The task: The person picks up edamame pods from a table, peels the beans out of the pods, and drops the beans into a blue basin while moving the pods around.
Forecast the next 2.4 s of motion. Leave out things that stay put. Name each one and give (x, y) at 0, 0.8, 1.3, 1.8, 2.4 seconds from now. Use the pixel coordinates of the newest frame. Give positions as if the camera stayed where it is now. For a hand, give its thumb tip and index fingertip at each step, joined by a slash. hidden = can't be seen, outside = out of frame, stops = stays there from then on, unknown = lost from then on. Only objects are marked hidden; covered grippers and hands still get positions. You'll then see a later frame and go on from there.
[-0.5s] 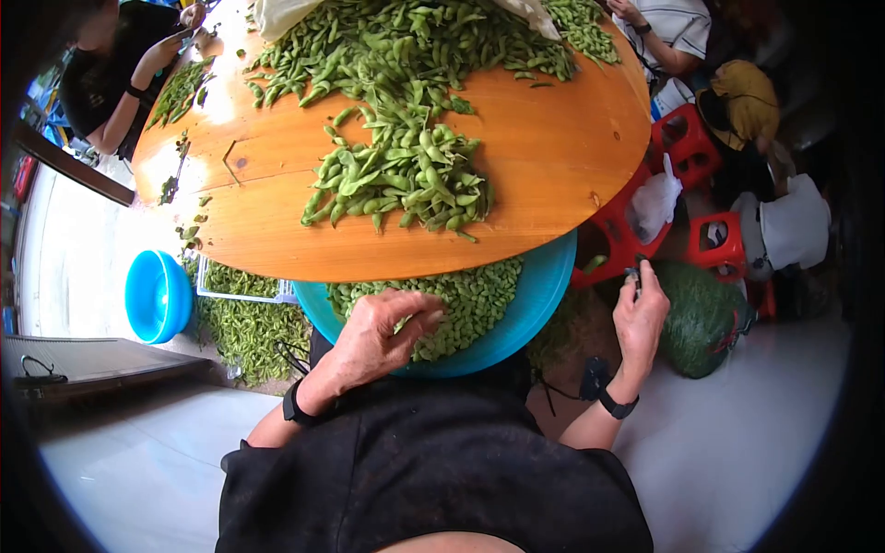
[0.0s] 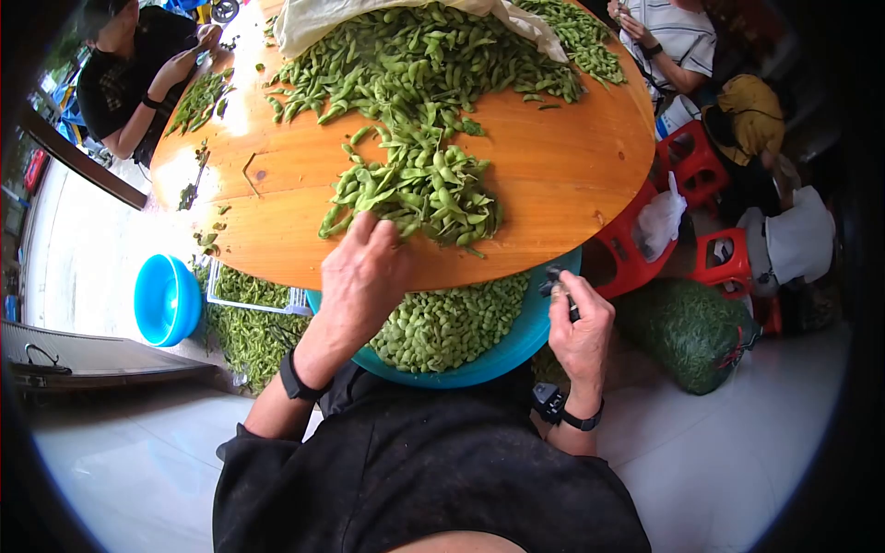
green edamame pod: hidden (461, 291) (463, 311) (446, 307) (453, 314)
left hand: (403, 249)/(399, 241) (445, 299)/(447, 295) (459, 329)/(459, 323) (444, 304)/(455, 323) (436, 313)/(451, 309)
right hand: (560, 290)/(560, 274) (477, 301)/(465, 284) (480, 311)/(469, 303) (466, 312)/(463, 298) (469, 311)/(466, 297)

